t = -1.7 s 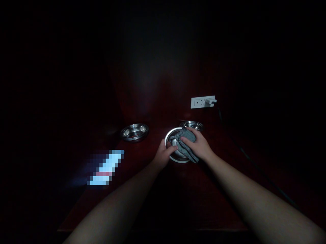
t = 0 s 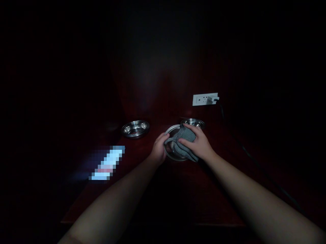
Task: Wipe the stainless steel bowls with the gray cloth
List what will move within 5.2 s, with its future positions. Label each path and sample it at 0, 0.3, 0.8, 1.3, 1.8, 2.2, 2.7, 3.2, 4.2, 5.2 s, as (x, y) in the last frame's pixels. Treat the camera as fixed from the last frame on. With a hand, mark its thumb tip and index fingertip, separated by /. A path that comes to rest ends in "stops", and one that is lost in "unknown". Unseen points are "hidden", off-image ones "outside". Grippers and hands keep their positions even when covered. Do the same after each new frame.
gray cloth: (186, 142) (191, 137) (190, 139) (187, 139) (186, 141) (185, 140) (186, 140) (189, 135) (188, 138) (187, 138)
left hand: (170, 134)/(175, 132) (180, 144)/(177, 135) (183, 149)/(177, 135) (183, 147)/(172, 133) (178, 142)/(172, 135) (176, 139)/(171, 134) (172, 136)/(169, 132) (174, 135)/(172, 133) (176, 142)/(174, 134) (175, 140)/(173, 136)
right hand: (180, 140)/(184, 125) (189, 128)/(190, 125) (184, 136)/(190, 124) (181, 139)/(191, 124) (187, 131)/(189, 127) (182, 137)/(189, 126) (183, 138)/(190, 128) (190, 129)/(195, 128) (192, 129)/(193, 130) (189, 129)/(191, 131)

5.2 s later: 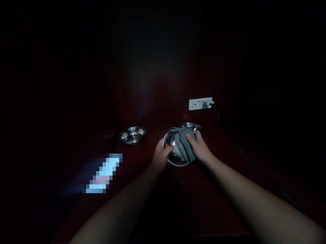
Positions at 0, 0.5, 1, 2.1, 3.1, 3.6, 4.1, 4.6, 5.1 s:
left hand: (173, 146)/(172, 141) (173, 145)/(171, 140) (172, 144)/(172, 140) (173, 145)/(173, 143) (173, 145)/(173, 142) (175, 146)/(174, 143) (179, 151)/(176, 143) stops
right hand: (187, 134)/(189, 136) (186, 135)/(189, 136) (186, 135)/(188, 137) (186, 135)/(188, 137) (186, 135)/(187, 137) (187, 135)/(187, 137) (193, 130)/(192, 132) stops

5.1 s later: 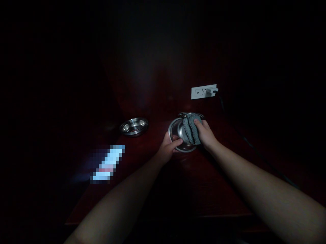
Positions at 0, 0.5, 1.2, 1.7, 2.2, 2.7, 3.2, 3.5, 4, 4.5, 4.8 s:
gray cloth: (193, 129) (192, 129) (192, 129) (192, 129) (191, 130) (189, 132) (187, 133) (188, 133) stops
left hand: (183, 140)/(177, 131) (183, 140)/(177, 131) (183, 141)/(177, 133) (184, 141)/(177, 131) (183, 140)/(177, 131) (183, 140)/(175, 131) (179, 137)/(174, 131) (178, 136)/(174, 131) (177, 135)/(173, 129) (176, 132)/(173, 126) (177, 132)/(174, 126)
right hand: (195, 120)/(194, 122) (195, 120)/(194, 122) (195, 120)/(194, 122) (194, 120)/(194, 123) (193, 121)/(194, 123) (186, 129)/(194, 124) (183, 134)/(192, 125) (183, 134)/(192, 125) (187, 128)/(194, 124) (185, 131)/(193, 124) (184, 133)/(193, 124)

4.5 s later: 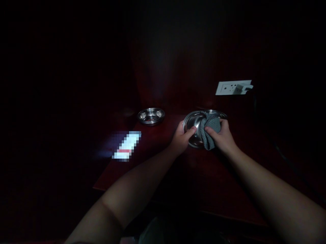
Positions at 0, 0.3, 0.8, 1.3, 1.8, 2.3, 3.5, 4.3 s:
gray cloth: (210, 129) (210, 130) (209, 132) (208, 130) (207, 131) (208, 131) (207, 135) (207, 135)
right hand: (205, 128)/(214, 122) (203, 130)/(214, 121) (202, 130)/(213, 122) (202, 130)/(212, 122) (205, 127)/(211, 122) (211, 125)/(212, 120) (202, 134)/(203, 118) (202, 133)/(205, 117)

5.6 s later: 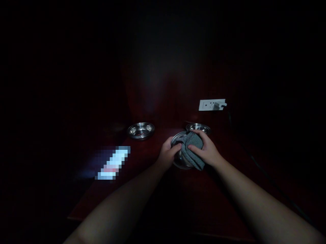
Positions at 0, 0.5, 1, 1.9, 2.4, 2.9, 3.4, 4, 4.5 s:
stainless steel bowl: (185, 150) (185, 150) (185, 150) (183, 151) (189, 144) (186, 145) (185, 147) stops
gray cloth: (193, 148) (193, 148) (193, 148) (190, 146) (196, 137) (194, 139) (193, 142) stops
left hand: (181, 144)/(182, 139) (186, 148)/(182, 139) (186, 146)/(182, 140) (180, 141)/(179, 138) (187, 148)/(183, 138) (188, 148)/(184, 136) (187, 147)/(183, 137) stops
right hand: (188, 146)/(191, 132) (188, 146)/(191, 131) (189, 146)/(191, 131) (189, 143)/(188, 136) (196, 133)/(197, 130) (194, 136)/(193, 133) (192, 138)/(192, 133) (190, 141)/(191, 135) (190, 142)/(192, 135)

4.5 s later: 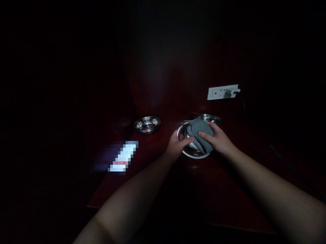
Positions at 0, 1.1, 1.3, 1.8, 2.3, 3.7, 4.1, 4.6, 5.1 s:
stainless steel bowl: (194, 140) (198, 130) (196, 130) (194, 132) (195, 136) (195, 145) stops
gray cloth: (201, 134) (208, 125) (207, 127) (205, 129) (204, 131) (201, 138) (200, 137) (205, 131) (199, 137)
left hand: (194, 138)/(189, 129) (188, 135)/(189, 128) (196, 143)/(191, 131) (193, 139)/(188, 128) (190, 137)/(188, 128) (191, 135)/(190, 133) (191, 135)/(189, 134) (190, 136)/(187, 136) (189, 134)/(186, 136)
right hand: (199, 134)/(200, 126) (207, 125)/(212, 118) (205, 126)/(210, 117) (203, 127)/(208, 120) (202, 129)/(205, 123) (198, 134)/(198, 128) (197, 136)/(197, 127) (205, 127)/(200, 128) (195, 140)/(196, 127)

